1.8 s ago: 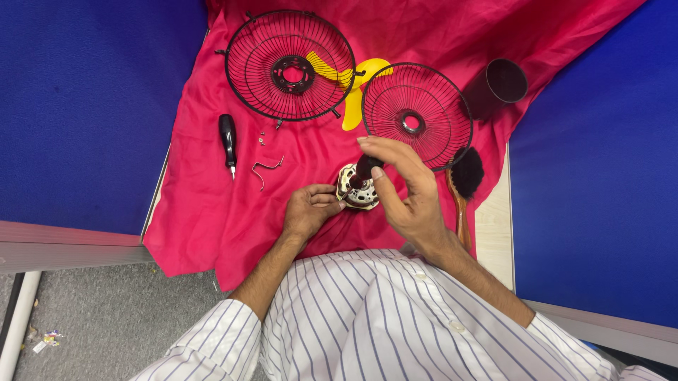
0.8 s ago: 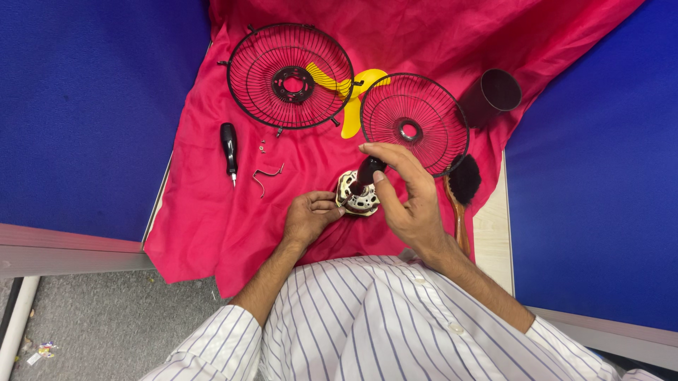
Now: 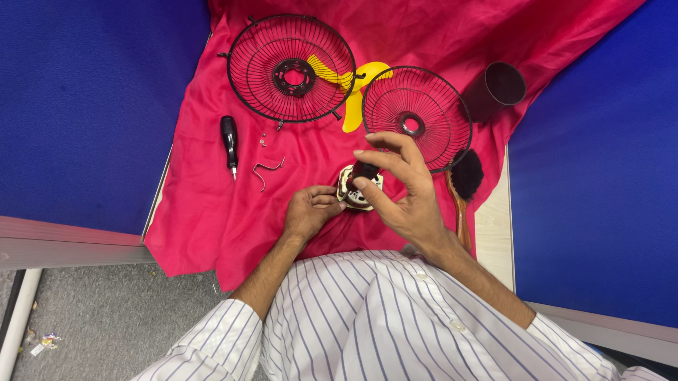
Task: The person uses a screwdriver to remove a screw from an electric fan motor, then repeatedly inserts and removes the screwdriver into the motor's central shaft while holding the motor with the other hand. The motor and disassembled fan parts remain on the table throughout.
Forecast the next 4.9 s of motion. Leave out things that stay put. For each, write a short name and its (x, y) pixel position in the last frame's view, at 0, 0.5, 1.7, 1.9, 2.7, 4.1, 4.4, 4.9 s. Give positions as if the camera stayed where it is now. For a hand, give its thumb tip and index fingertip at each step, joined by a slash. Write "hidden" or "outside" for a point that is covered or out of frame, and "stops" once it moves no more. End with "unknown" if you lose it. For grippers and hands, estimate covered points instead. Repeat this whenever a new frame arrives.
right hand: (362, 184)/(362, 156) (364, 170)/(364, 143) (363, 177)/(359, 150) (369, 170)/(368, 142) (372, 169)/(365, 146) (363, 170)/(358, 142) (363, 169)/(360, 143) (354, 176)/(356, 150)

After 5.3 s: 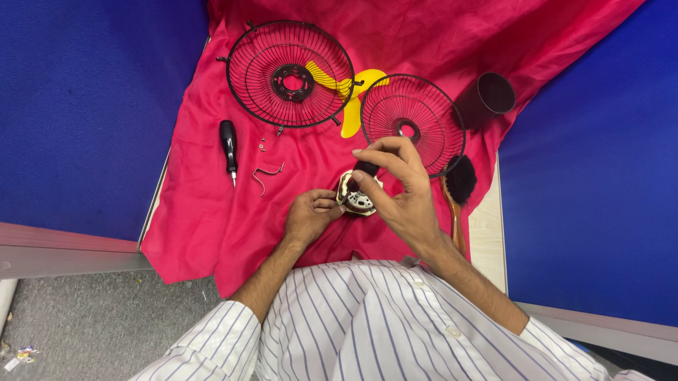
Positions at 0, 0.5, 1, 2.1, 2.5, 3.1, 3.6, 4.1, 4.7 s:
right hand: (357, 176)/(358, 152) (379, 171)/(374, 143) (363, 180)/(364, 153) (366, 177)/(369, 149) (366, 177)/(367, 152) (377, 169)/(369, 145) (361, 181)/(362, 154) (377, 171)/(373, 143) (364, 176)/(369, 147)

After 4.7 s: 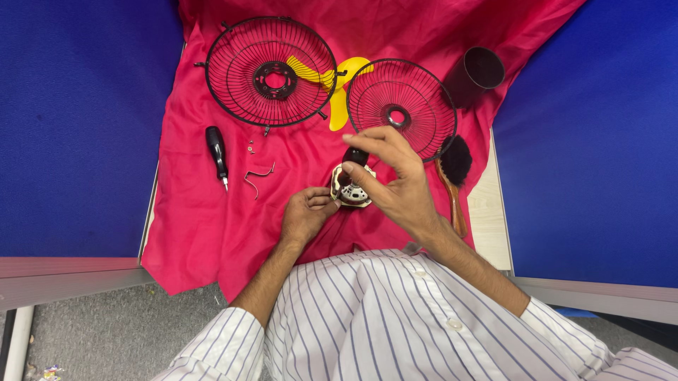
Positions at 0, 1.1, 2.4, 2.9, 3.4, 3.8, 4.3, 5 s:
right hand: (347, 170)/(348, 140) (358, 162)/(347, 134) (362, 167)/(353, 137) (346, 182)/(344, 149) (345, 174)/(347, 144) (355, 168)/(353, 136) (351, 178)/(349, 148) (347, 180)/(347, 148)

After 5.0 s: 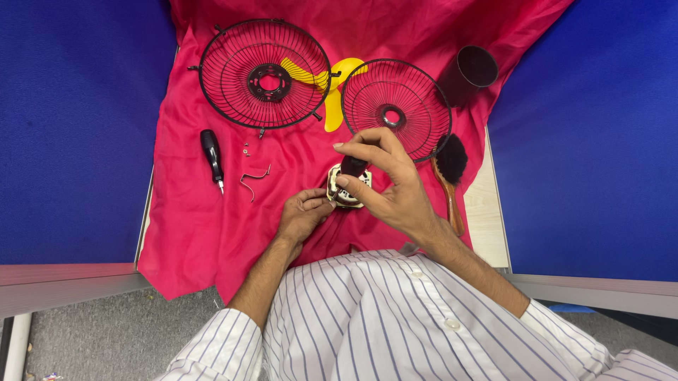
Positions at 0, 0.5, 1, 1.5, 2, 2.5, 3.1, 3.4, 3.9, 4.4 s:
black-handled screwdriver with long shaft: (351, 169) (354, 169) (356, 168) (361, 167) (364, 163) (371, 160) (362, 174) (360, 174) (366, 174) (368, 175)
right hand: (341, 182)/(340, 150) (351, 173)/(351, 145) (356, 170)/(356, 142) (362, 168)/(362, 140) (369, 162)/(370, 135) (385, 152)/(391, 125) (369, 172)/(371, 148) (366, 175)/(367, 152) (372, 173)/(375, 149) (375, 176)/(379, 151)

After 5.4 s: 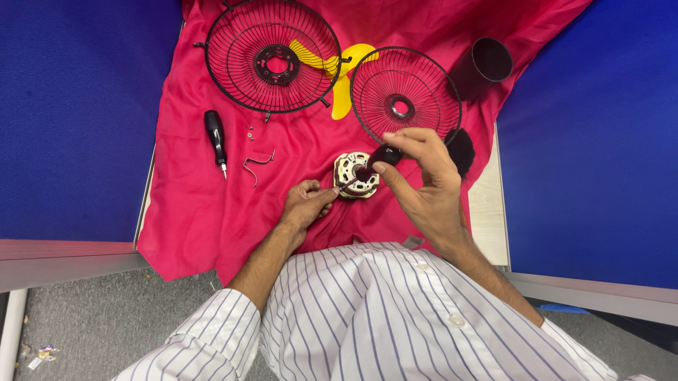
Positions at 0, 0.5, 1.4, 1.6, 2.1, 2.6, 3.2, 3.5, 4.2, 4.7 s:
right hand: (374, 167)/(384, 135) (374, 171)/(372, 141) (368, 168)/(367, 128) (358, 171)/(363, 136) (373, 158)/(368, 124) (358, 164)/(360, 136) (358, 173)/(360, 138) (364, 170)/(365, 134) (365, 167)/(366, 134) (370, 158)/(374, 121)

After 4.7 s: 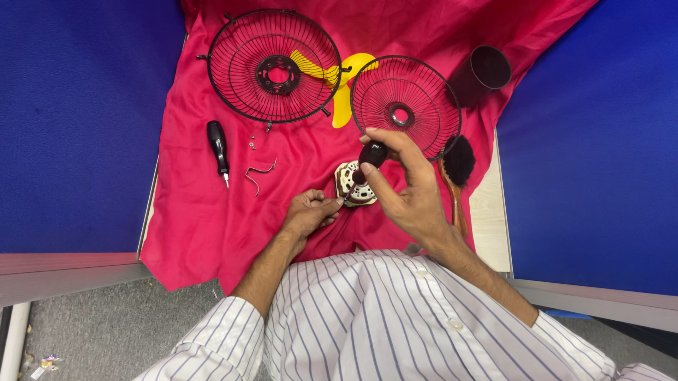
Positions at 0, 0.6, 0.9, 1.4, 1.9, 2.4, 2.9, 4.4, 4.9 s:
black-handled screwdriver with long shaft: (367, 164) (366, 168) (366, 168) (370, 168) (379, 164) (383, 162) (382, 157) (384, 159) (390, 158)
left hand: (339, 201)/(329, 199) (339, 201)/(331, 199) (339, 202)/(334, 198) (337, 204)/(333, 197) (335, 204)/(329, 195) (331, 199)/(335, 192) (334, 194)/(337, 183) (264, 152)/(264, 142) (276, 165)/(275, 149)
right hand: (366, 168)/(369, 132) (369, 173)/(368, 142) (372, 174)/(371, 143) (377, 171)/(379, 139) (391, 164)/(398, 131) (400, 158)/(410, 124) (404, 153)/(418, 119) (403, 156)/(417, 125) (412, 156)/(429, 124)

